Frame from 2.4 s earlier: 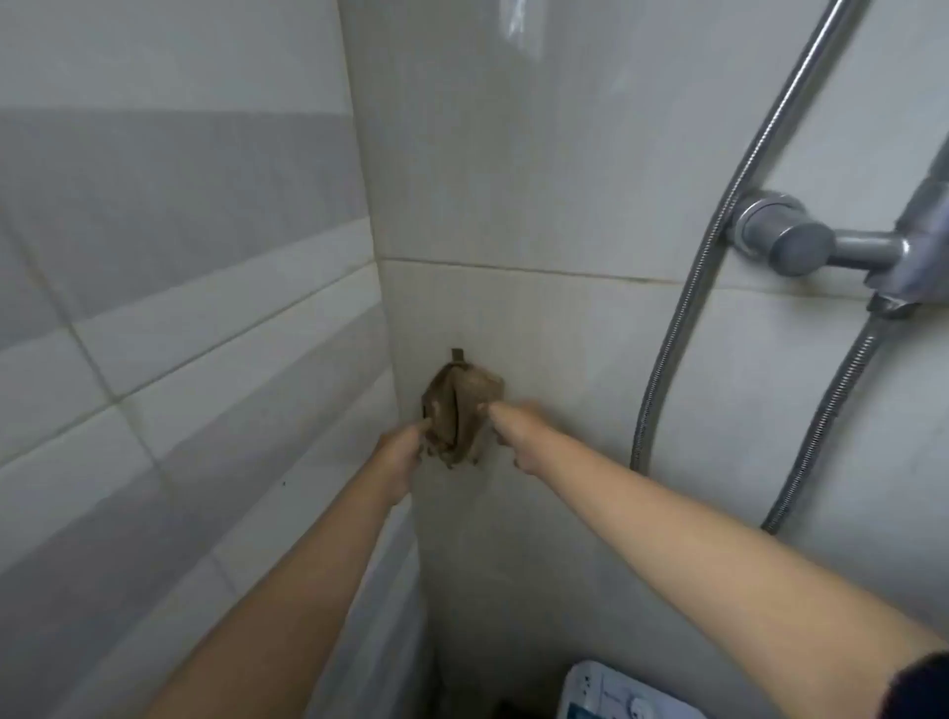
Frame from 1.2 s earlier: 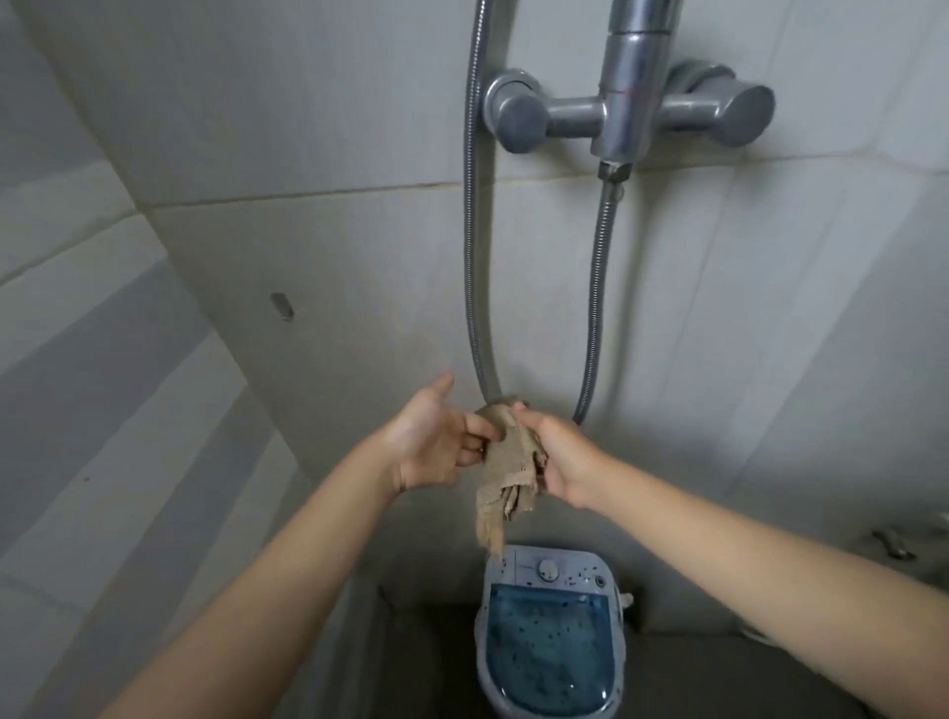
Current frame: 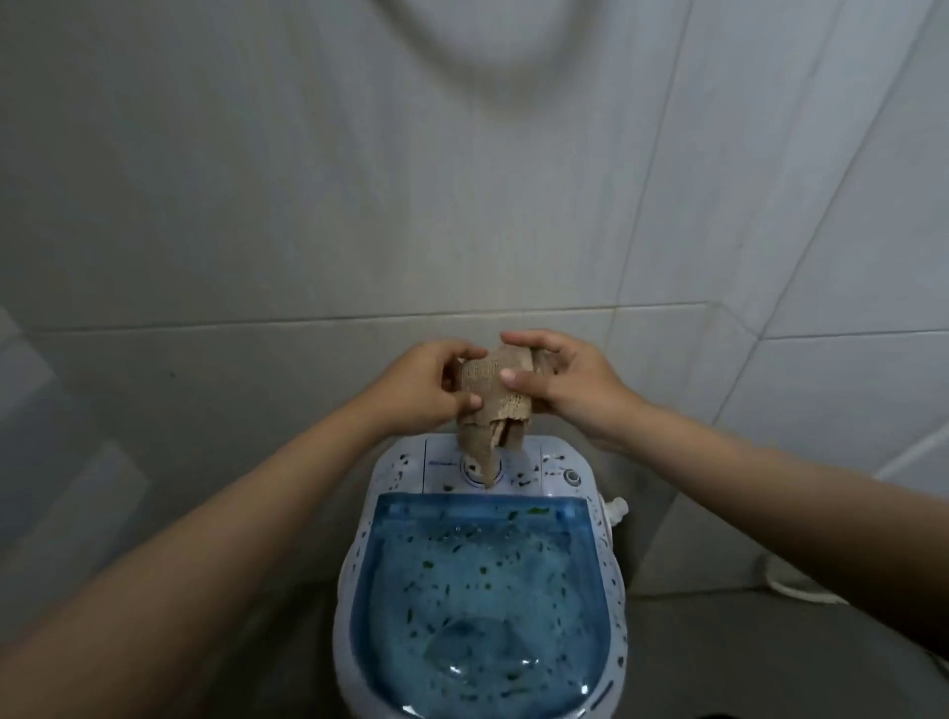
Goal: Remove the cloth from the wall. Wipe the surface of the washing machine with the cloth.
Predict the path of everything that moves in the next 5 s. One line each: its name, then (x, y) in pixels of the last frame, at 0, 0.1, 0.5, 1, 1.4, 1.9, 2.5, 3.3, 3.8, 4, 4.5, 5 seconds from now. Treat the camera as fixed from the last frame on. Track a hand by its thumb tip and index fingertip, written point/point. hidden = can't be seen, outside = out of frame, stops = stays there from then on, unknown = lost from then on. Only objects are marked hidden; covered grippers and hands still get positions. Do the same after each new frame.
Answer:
brown woven cloth: (492, 400) (498, 407) (509, 492) (490, 516) (456, 472) (386, 459) (344, 538) (367, 714) outside outside (348, 626) outside
left hand: (480, 399)/(488, 350) (484, 408)/(492, 368) (497, 468)/(486, 472) (480, 468)/(473, 490) (416, 447)/(414, 487) outside/(345, 527) (364, 715)/(377, 533) (374, 680)/(359, 526) (363, 710)/(365, 530) (360, 708)/(366, 529) outside/(382, 556) (367, 685)/(355, 529)
right hand: (502, 379)/(498, 340) (500, 422)/(506, 359) (512, 489)/(527, 476) (478, 622)/(478, 458) (489, 494)/(456, 454) (405, 463)/(382, 440) (377, 522)/(348, 503) outside/(336, 674) outside outside (361, 609)/(314, 595) (380, 706)/(347, 711)

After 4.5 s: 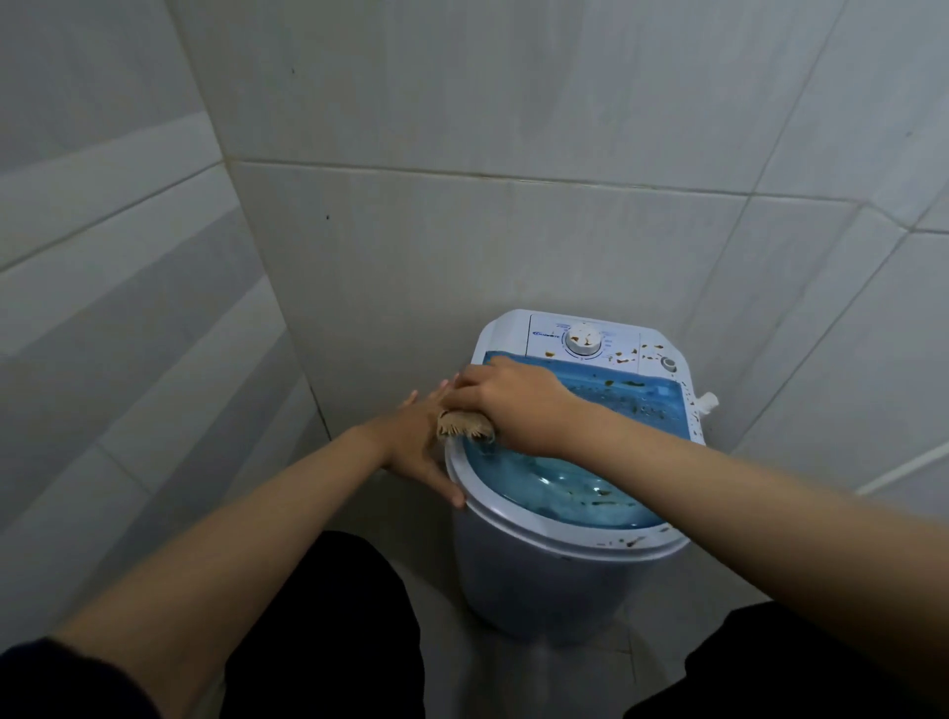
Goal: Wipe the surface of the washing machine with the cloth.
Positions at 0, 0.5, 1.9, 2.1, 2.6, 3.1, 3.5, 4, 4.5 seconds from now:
brown woven cloth: (466, 426) (478, 508) (711, 368) (676, 357) (700, 425) (700, 503) (615, 557) (671, 342) (646, 367)
left hand: (465, 505)/(482, 401) (464, 490)/(462, 373) (521, 515)/(481, 373) stops
right hand: (478, 413)/(439, 397) (489, 486)/(458, 489) (719, 383)/(698, 352) (682, 377)/(668, 335) (696, 448)/(684, 400) (728, 534)/(691, 461) (677, 600)/(670, 548) (688, 363)/(664, 351) (669, 377)/(640, 339)

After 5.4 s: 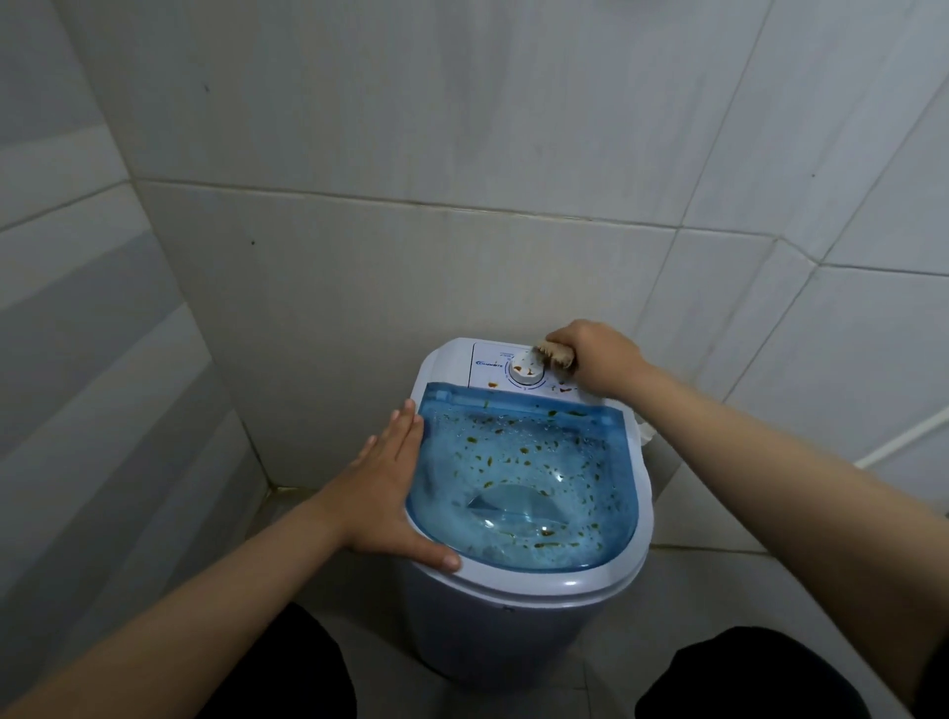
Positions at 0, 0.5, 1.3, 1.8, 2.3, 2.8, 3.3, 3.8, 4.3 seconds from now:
brown woven cloth: (555, 357) (557, 413) (517, 379) (547, 354) (469, 346) (453, 393) (481, 399) (464, 356) (425, 387)
right hand: (562, 368)/(549, 345) (585, 422)/(546, 393) (554, 380)/(519, 348) (553, 365)/(540, 350) (484, 350)/(467, 345) (467, 388)/(429, 372) (503, 404)/(475, 393) (493, 352)/(477, 337) (441, 367)/(420, 361)

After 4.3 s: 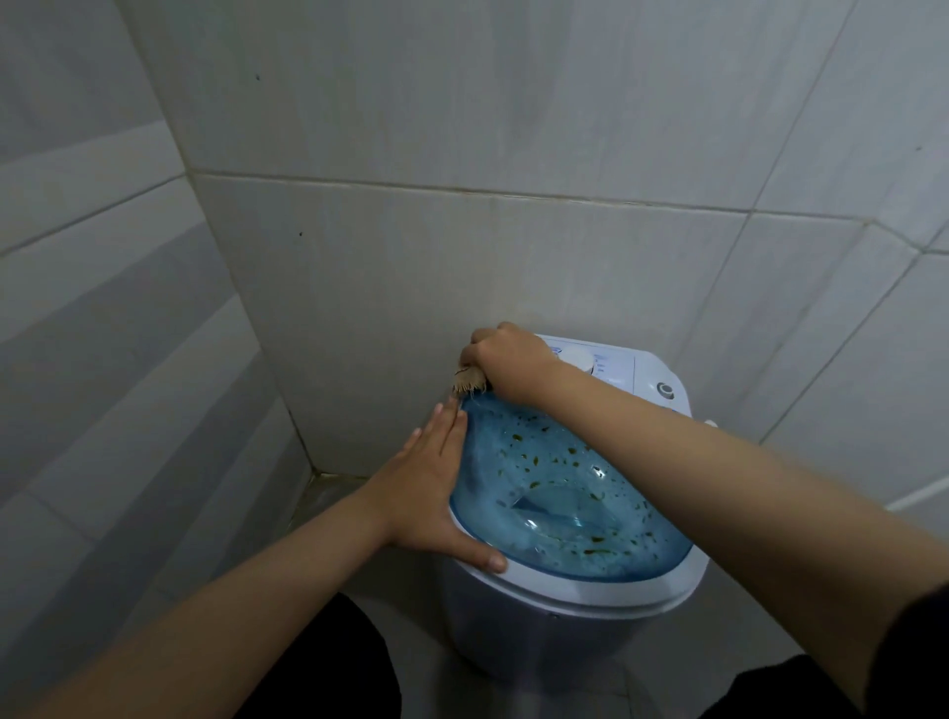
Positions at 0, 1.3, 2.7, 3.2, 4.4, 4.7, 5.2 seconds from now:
brown woven cloth: (469, 381) (533, 419) (577, 411) (573, 439) (633, 510) (596, 560) (513, 540)
right hand: (486, 361)/(464, 354) (552, 425)/(511, 416) (609, 425)/(566, 409) (621, 444)/(577, 415) (686, 534)/(635, 491) (646, 629)/(617, 549) (549, 535)/(502, 499)

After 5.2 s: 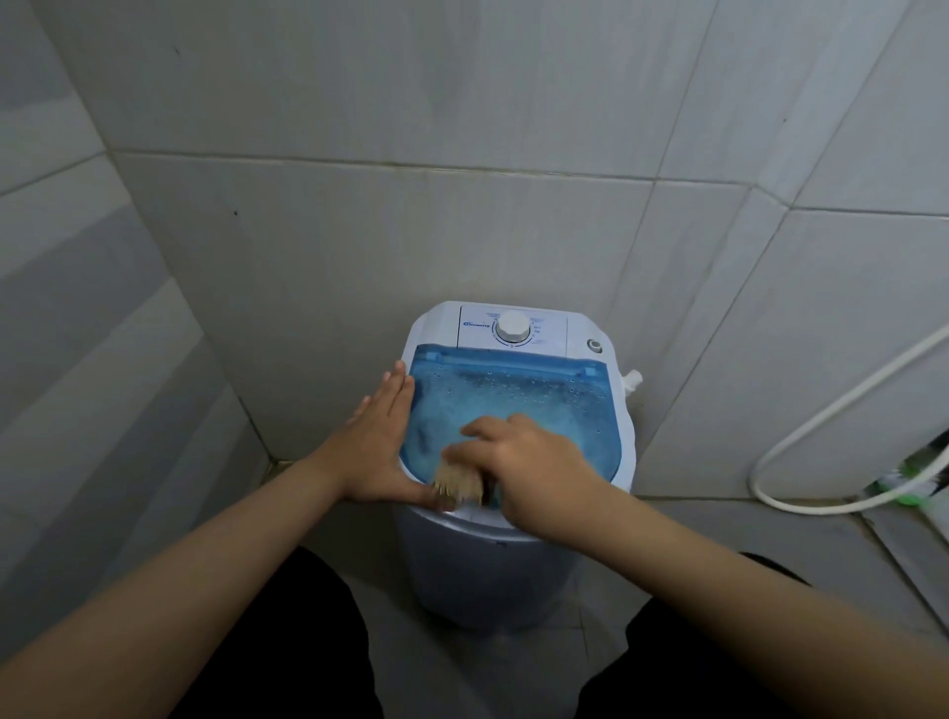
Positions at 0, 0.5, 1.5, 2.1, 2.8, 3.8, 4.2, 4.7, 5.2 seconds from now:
brown woven cloth: (460, 480) (555, 522) (499, 479) (575, 498) (473, 443) (508, 407) (499, 442) (531, 434) (539, 368)
left hand: (455, 508)/(412, 369) (456, 505)/(414, 370) (457, 503)/(414, 369) (456, 503)/(414, 371) (455, 506)/(417, 368) (456, 502)/(411, 367) (455, 504)/(414, 370) (455, 502)/(412, 369) (486, 458)/(445, 366)
right hand: (492, 473)/(448, 446) (583, 496)/(540, 490) (526, 449)/(478, 440) (610, 482)/(561, 471) (497, 446)/(450, 443) (513, 392)/(503, 417) (517, 434)/(505, 445) (535, 417)/(546, 423) (553, 375)/(540, 358)

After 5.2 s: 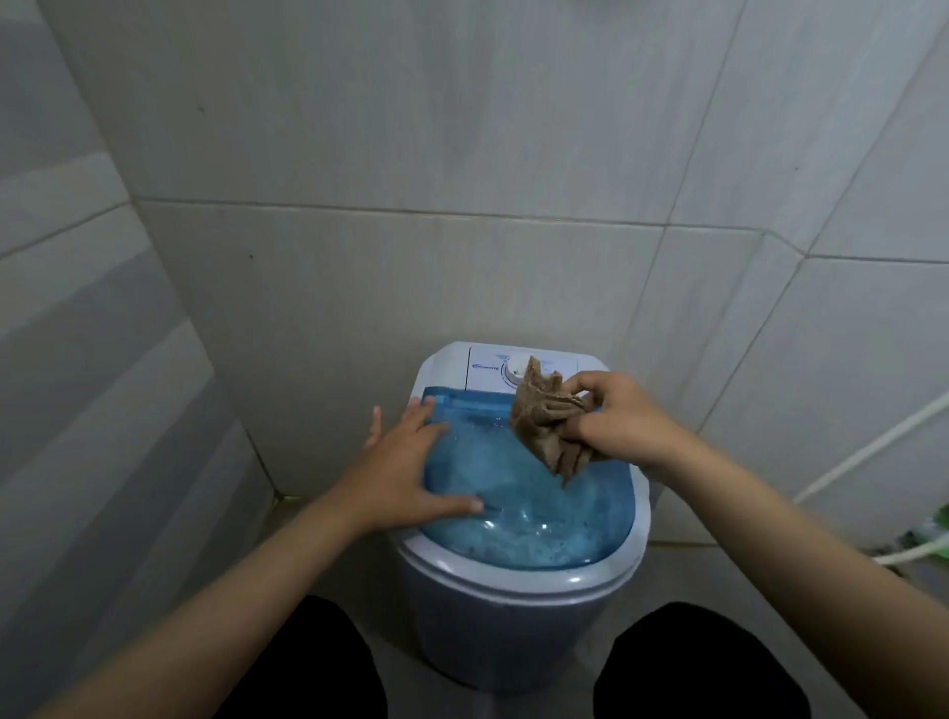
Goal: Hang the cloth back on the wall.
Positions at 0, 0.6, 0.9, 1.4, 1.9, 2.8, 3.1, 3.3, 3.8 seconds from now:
brown woven cloth: (549, 420) (514, 318) (506, 161) hidden hidden outside outside outside outside
left hand: (493, 516)/(452, 412) (496, 318)/(497, 317) (473, 166)/(469, 152) unknown
right hand: (563, 427)/(550, 409) (546, 289)/(530, 320) (555, 143)/(559, 127) unknown

